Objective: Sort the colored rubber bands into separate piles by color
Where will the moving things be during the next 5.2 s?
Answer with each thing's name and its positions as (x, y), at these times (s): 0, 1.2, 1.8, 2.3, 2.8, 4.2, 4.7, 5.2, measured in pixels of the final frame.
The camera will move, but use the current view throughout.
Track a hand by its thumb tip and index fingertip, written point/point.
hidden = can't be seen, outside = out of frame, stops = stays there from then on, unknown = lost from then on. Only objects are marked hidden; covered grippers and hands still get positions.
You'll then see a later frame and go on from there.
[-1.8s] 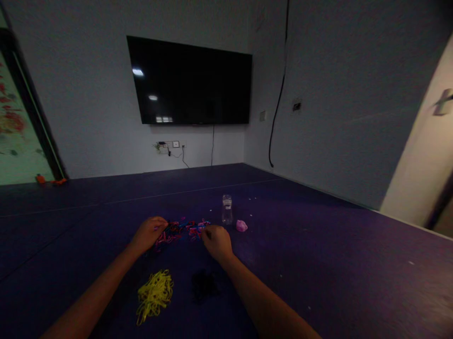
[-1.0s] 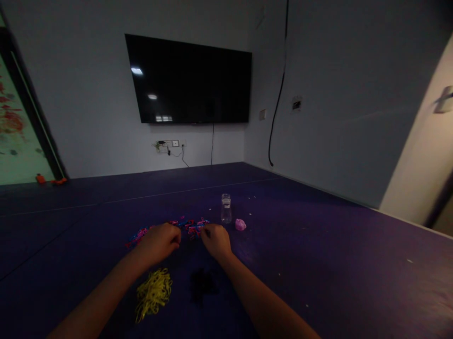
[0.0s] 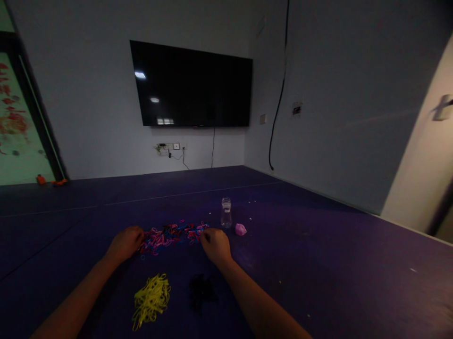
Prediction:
left hand: (143, 235)/(143, 243) (152, 237)/(154, 238) (153, 235)/(151, 238) (151, 235)/(151, 239) (150, 235)/(150, 239) (148, 234)/(150, 238) (145, 231)/(147, 235) (193, 260)/(193, 264)

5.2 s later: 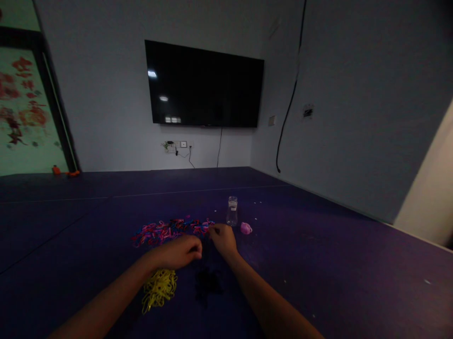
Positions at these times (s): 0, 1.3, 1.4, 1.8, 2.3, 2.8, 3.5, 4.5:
pile of mixed colored rubber bands: (172, 230) (172, 230) (172, 230) (172, 230) (183, 228) stops
left hand: (198, 254)/(199, 258) (182, 227)/(185, 231) (176, 227)/(177, 229) (161, 228)/(164, 228) (167, 229)/(168, 229) (171, 234)/(175, 233) (171, 234)/(175, 230) (166, 228)/(167, 229)

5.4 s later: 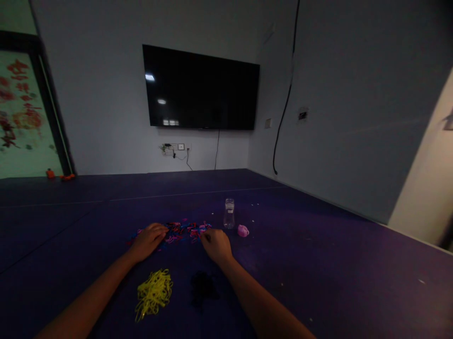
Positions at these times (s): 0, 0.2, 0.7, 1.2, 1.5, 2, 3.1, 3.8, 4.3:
black rubber band: hidden hidden hidden hidden hidden hidden (172, 230) (205, 270) (207, 282)
left hand: (165, 234)/(170, 234) (164, 231)/(170, 232) (165, 235)/(171, 233) (163, 232)/(170, 232) (164, 232)/(170, 233) (165, 236)/(172, 232) (170, 232)/(173, 232) (203, 270)/(207, 270) (207, 288)/(209, 276)

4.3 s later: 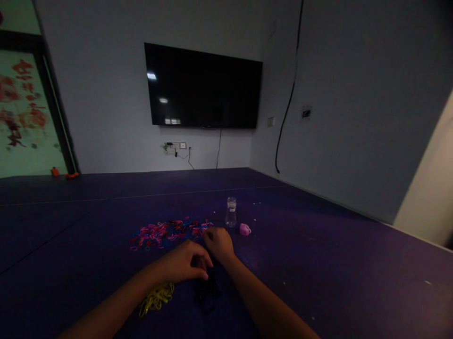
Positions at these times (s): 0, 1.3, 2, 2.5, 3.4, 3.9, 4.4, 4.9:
pile of mixed colored rubber bands: (170, 232) (170, 232) (170, 232) (170, 232) (182, 229) stops
left hand: (209, 285)/(211, 273) (163, 235)/(163, 240) (160, 228)/(162, 233) (187, 243)/(187, 248) (175, 233)/(180, 232) (172, 235)/(173, 238) (169, 232)/(170, 234) (174, 235)/(179, 235)

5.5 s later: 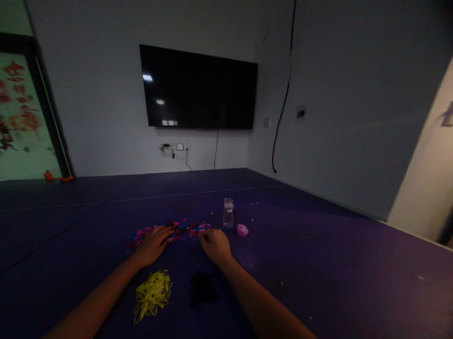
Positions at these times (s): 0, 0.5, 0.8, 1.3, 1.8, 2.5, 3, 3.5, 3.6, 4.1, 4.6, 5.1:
black rubber band: hidden hidden hidden hidden hidden hidden hidden (170, 228) (170, 228) (171, 227) (185, 227) (206, 280)
left hand: (171, 239)/(176, 233) (165, 232)/(168, 232) (160, 231)/(164, 230) (166, 231)/(170, 229) (175, 229)/(178, 229) (172, 227)/(173, 227) (171, 225)/(172, 224) (167, 229)/(172, 230) (167, 229)/(172, 231) (168, 229)/(171, 231) (177, 226)/(179, 228) (202, 282)/(209, 281)
right hand: (202, 235)/(202, 243) (202, 236)/(202, 243) (202, 236)/(202, 243) (201, 235)/(202, 243) (202, 236)/(201, 243) (201, 237)/(201, 245) (201, 236)/(201, 244) (202, 236)/(201, 244) (202, 237)/(201, 244) (201, 236)/(202, 244) (201, 236)/(201, 244) (208, 229)/(206, 236)

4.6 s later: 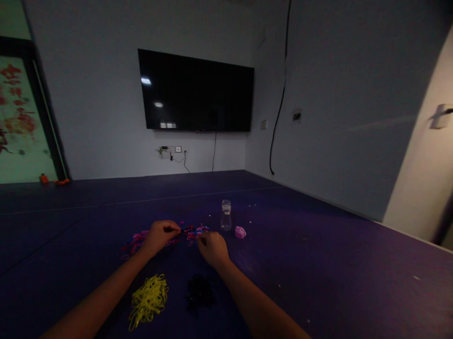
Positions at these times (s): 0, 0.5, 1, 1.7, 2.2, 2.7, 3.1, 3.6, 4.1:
black rubber band: (183, 231) (203, 284) hidden hidden hidden hidden hidden hidden hidden
left hand: (175, 230)/(176, 231) (199, 287)/(207, 286) (196, 264)/(200, 262) (160, 235)/(165, 235) (174, 238)/(177, 241) (172, 239)/(174, 243) (174, 240)/(175, 242) (178, 241)/(178, 243) (179, 242)/(179, 242)
right hand: (199, 240)/(198, 248) (206, 232)/(204, 240) (205, 234)/(203, 241) (203, 235)/(202, 244) stops

